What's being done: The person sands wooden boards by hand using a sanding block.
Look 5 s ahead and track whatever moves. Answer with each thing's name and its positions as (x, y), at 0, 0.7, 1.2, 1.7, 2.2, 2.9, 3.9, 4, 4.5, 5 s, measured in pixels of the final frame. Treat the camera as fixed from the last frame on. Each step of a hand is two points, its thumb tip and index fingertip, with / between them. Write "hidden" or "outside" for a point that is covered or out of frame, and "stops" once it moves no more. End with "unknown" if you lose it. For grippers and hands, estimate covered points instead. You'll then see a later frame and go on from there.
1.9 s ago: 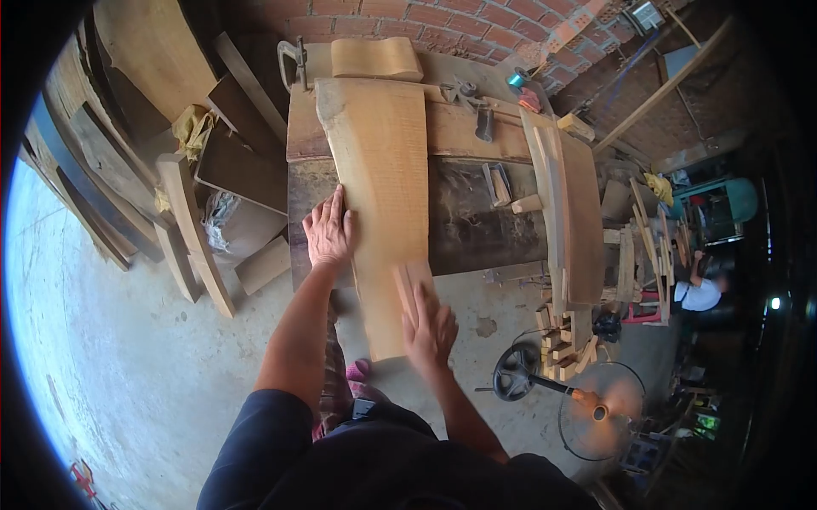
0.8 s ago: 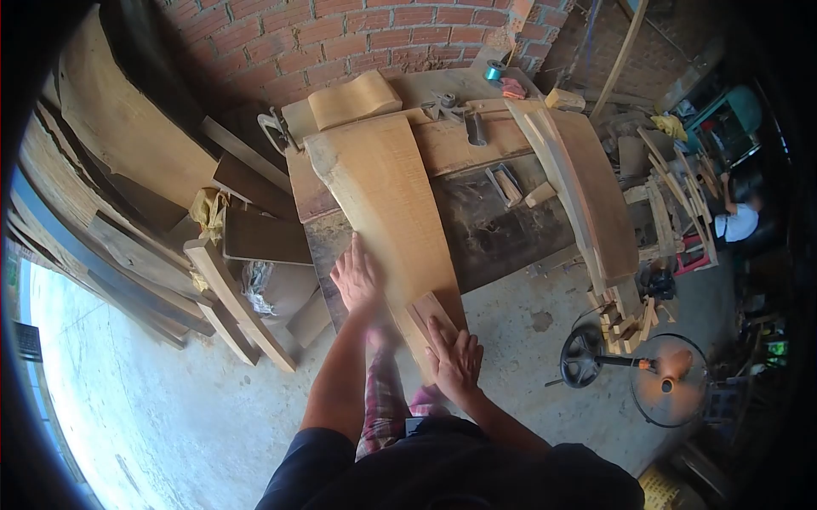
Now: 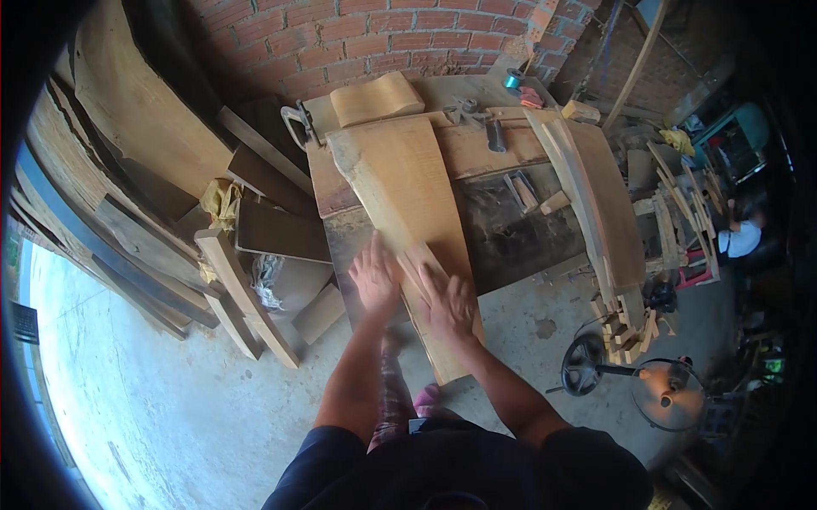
wooden sanding block: (426, 273) (364, 161) (452, 350) (363, 158) (455, 347) (372, 158) (367, 149) (367, 150) (458, 333) (377, 130)
right hand: (424, 301)/(425, 266) (363, 185)/(360, 149) (446, 369)/(450, 337) (363, 182)/(359, 147) (448, 366)/(450, 334) (372, 179)/(370, 145) (368, 169)/(365, 138) (369, 172)/(366, 140) (451, 354)/(453, 322) (375, 150)/(376, 118)

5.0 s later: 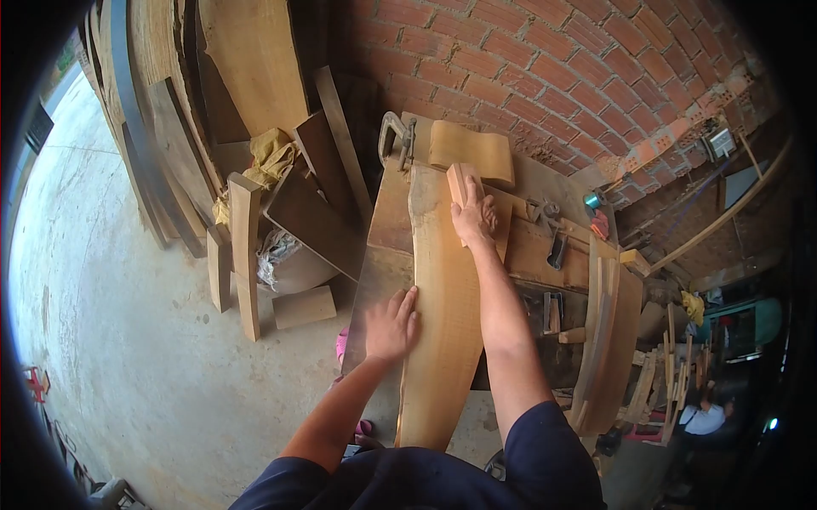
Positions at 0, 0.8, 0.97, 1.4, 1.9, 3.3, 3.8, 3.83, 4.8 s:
wooden sanding block: (466, 191) (459, 348) (481, 251) (479, 270) (441, 409) (465, 492) (475, 488) (477, 481) (601, 406)
left hand: (414, 315)/(412, 289) (415, 317)/(413, 290) (416, 316)/(412, 289) (417, 317)/(413, 290) (424, 325)/(412, 299) (448, 432)/(453, 398) (434, 457)/(455, 424) (436, 456)/(459, 426) (504, 409)/(504, 404)
right hand: (454, 209)/(472, 180) (442, 363)/(464, 335) (467, 265)/(491, 238) (461, 288)/(487, 260) (426, 420)/(445, 400) (447, 501)/(475, 490) (461, 496)/(482, 486) (465, 489)/(484, 479) (596, 419)/(605, 406)

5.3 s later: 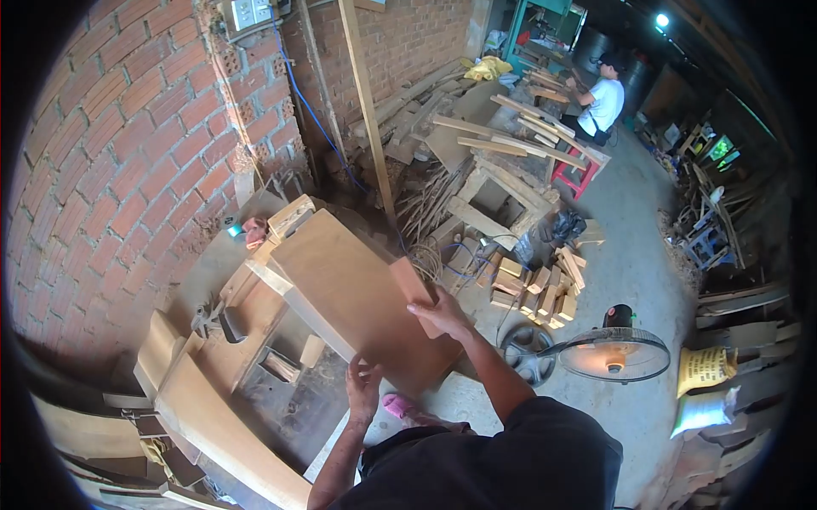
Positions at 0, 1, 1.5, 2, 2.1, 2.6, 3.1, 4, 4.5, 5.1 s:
wooden sanding block: (417, 296) (412, 315) (329, 455) (268, 474) (262, 469) (244, 459) (262, 479) (252, 470) (207, 437) (244, 474)
wide brown curved wooden board: (361, 296) (351, 314) (280, 457) (244, 476) (236, 469) (221, 459) (221, 468) (209, 460) (213, 456) (210, 447)
left hand: (377, 368)/(361, 352) (347, 356)/(340, 358) (290, 489)/(290, 487) (256, 497)/(261, 497) (253, 491)/(257, 494) (243, 480)/(240, 483) outside/(269, 505) (243, 488)/(226, 479) stops
right hand: (410, 307)/(424, 283) (420, 312)/(409, 315) (337, 460)/(328, 450) (269, 480)/(265, 464) (261, 475)/(258, 458) (244, 470)/(240, 443) (271, 490)/(258, 466) (256, 479)/(251, 459) (217, 450)/(210, 427) (255, 487)/(247, 463)

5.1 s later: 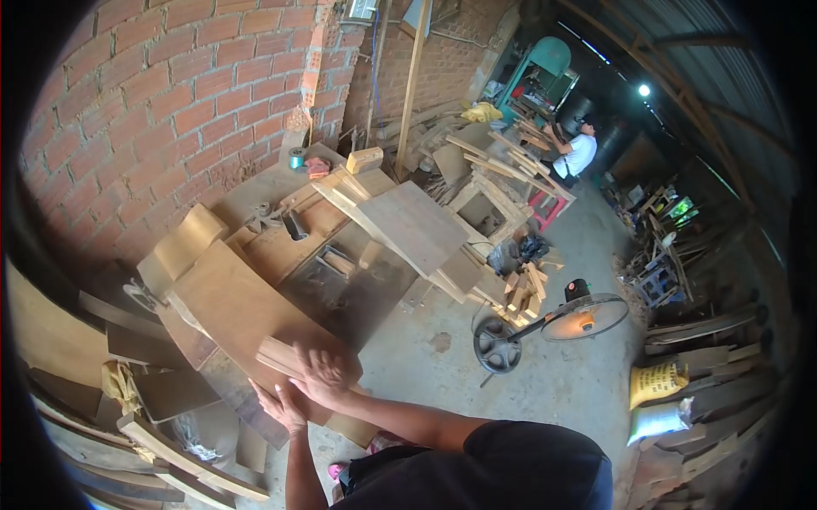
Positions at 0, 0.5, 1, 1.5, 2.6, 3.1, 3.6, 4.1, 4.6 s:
wooden sanding block: (287, 360) (216, 275) (314, 388) (218, 294) (215, 323) (237, 322) (272, 343) (204, 268) (319, 376)
wide brown curved wooden board: (255, 321) (267, 329) (262, 330) (261, 327) (245, 332) (248, 338) (255, 320) (259, 331) (256, 324)
right hand: (294, 380)/(299, 341) (221, 297)/(230, 260) (321, 406)/(324, 368) (223, 312)/(230, 273) (225, 341)/(222, 303) (247, 342)/(246, 303) (281, 363)/(283, 324) (211, 289)/(216, 252) (327, 396)/(330, 356)

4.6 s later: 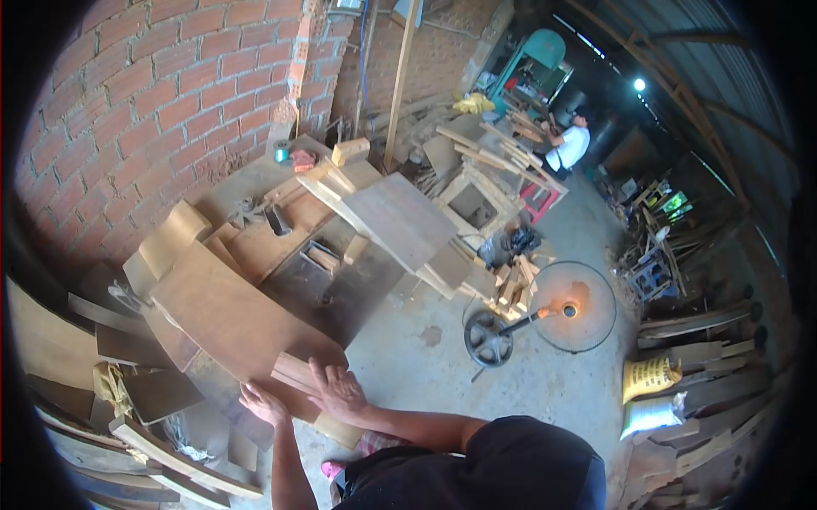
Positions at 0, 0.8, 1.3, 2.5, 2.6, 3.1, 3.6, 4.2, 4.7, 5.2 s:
wooden sanding block: (303, 377) (261, 307) (241, 309) (188, 289) (177, 274) (269, 380) (166, 291) (310, 390) (174, 265) (311, 380)
right hand: (311, 397)/(313, 357) (268, 333)/(273, 290) (252, 329)/(249, 285) (199, 310)/(194, 270) (185, 292)/(183, 254) (279, 396)/(269, 356) (175, 309)/(171, 271) (315, 406)/(309, 367) (182, 283)/(181, 246) (312, 393)/(309, 354)

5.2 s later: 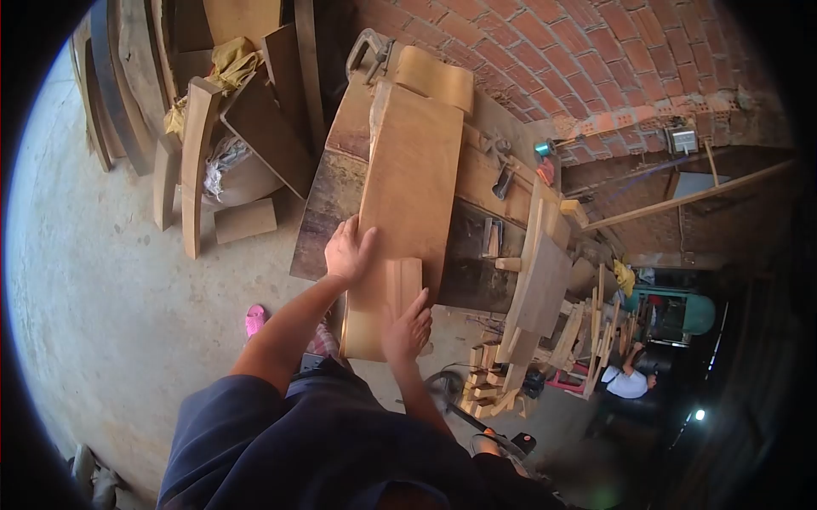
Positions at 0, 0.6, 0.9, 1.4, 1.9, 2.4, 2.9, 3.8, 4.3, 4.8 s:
wooden sanding block: (405, 291) (432, 148) (405, 228) (412, 253) (420, 263) (406, 271) (439, 128) (397, 211) (414, 101) (370, 285)
left hand: (373, 230)/(357, 215) (374, 229)/(357, 215) (362, 259)/(345, 239) (319, 291)/(310, 272) (370, 285)/(369, 264) (418, 282)/(424, 262) (451, 130)/(453, 126) (418, 231)/(415, 223) (439, 115)/(434, 113) (396, 308)/(390, 300)
right hand: (389, 295)/(431, 279) (418, 163)/(459, 151) (389, 253)/(429, 243) (407, 268)/(426, 270) (406, 283)/(435, 276) (381, 303)/(401, 289) (416, 154)/(434, 147) (377, 249)/(395, 236) (402, 134)/(414, 132) (349, 317)/(379, 300)

